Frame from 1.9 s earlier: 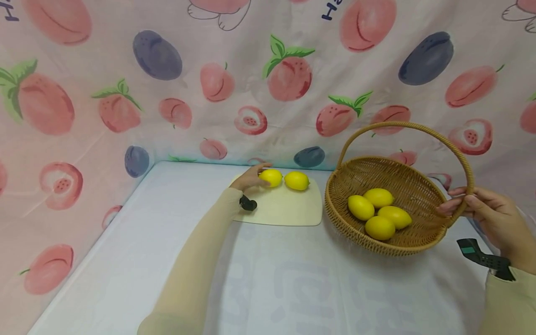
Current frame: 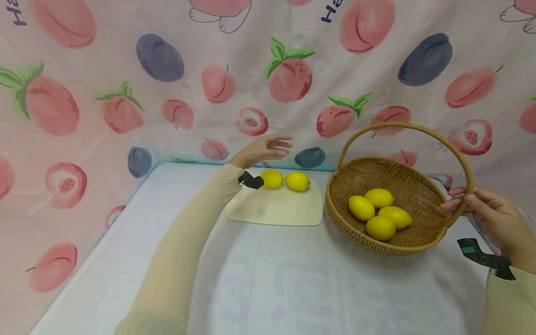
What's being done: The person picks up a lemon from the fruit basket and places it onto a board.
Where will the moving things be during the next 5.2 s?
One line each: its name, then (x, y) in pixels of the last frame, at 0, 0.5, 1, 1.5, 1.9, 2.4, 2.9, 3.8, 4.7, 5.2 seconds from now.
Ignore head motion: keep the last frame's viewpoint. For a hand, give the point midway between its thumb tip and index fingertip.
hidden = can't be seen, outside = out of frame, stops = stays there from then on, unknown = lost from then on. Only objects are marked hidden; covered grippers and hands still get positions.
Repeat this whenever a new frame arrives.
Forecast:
yellow lemon: (380, 228) (380, 228) (380, 228) (380, 228) (381, 227) (380, 228) (382, 227) (382, 228) (402, 214) (400, 188)
left hand: (290, 146) (352, 161) (394, 183) (398, 210) (394, 225) (390, 229) (397, 222) (387, 227) (404, 209) (399, 184)

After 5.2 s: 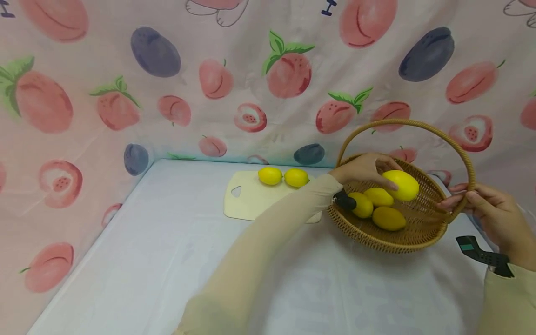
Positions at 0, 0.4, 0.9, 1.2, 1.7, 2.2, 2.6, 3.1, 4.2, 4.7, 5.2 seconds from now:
yellow lemon: (400, 185) (370, 173) (319, 165) (288, 169) (250, 171) (238, 172) (240, 174) (243, 172) hidden (243, 173) (246, 174)
left hand: (399, 181) (371, 169) (320, 162) (290, 167) (253, 168) (240, 169) (240, 172) (244, 171) unknown

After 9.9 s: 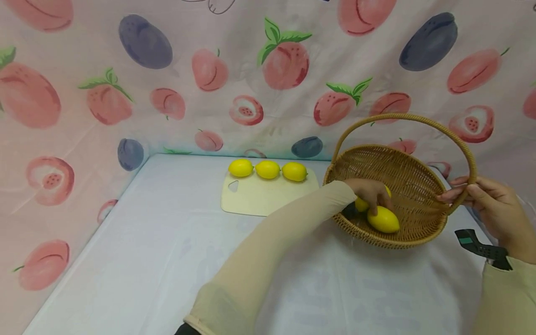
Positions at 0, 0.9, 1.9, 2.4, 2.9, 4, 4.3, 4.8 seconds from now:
yellow lemon: (384, 220) (388, 223) (391, 223) (395, 223) (399, 215) (398, 169) (389, 171) (352, 166)
left hand: (386, 213) (392, 220) (395, 220) (399, 220) (403, 211) (398, 167) (388, 166) (350, 163)

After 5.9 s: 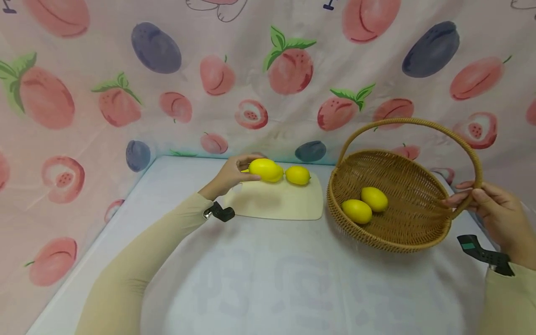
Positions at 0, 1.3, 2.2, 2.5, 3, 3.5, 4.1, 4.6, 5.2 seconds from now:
yellow lemon: (265, 169) (252, 187) stops
left hand: (264, 167) (252, 185) (253, 186) (252, 185) (251, 184) (251, 183) (245, 178) (247, 163) (281, 152)

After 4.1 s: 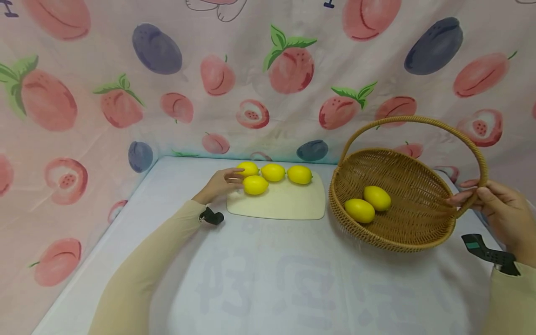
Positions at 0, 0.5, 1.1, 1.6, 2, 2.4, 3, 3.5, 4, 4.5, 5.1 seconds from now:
yellow lemon: (359, 210) (359, 210) (359, 210) (359, 210) (359, 210) (359, 210) (359, 210) (359, 210) (361, 210) (370, 216) (375, 216)
left hand: (247, 178) (249, 163) (282, 151) (321, 155) (357, 163) (389, 170) (390, 181) (387, 200) (373, 207) (374, 210) (379, 209)

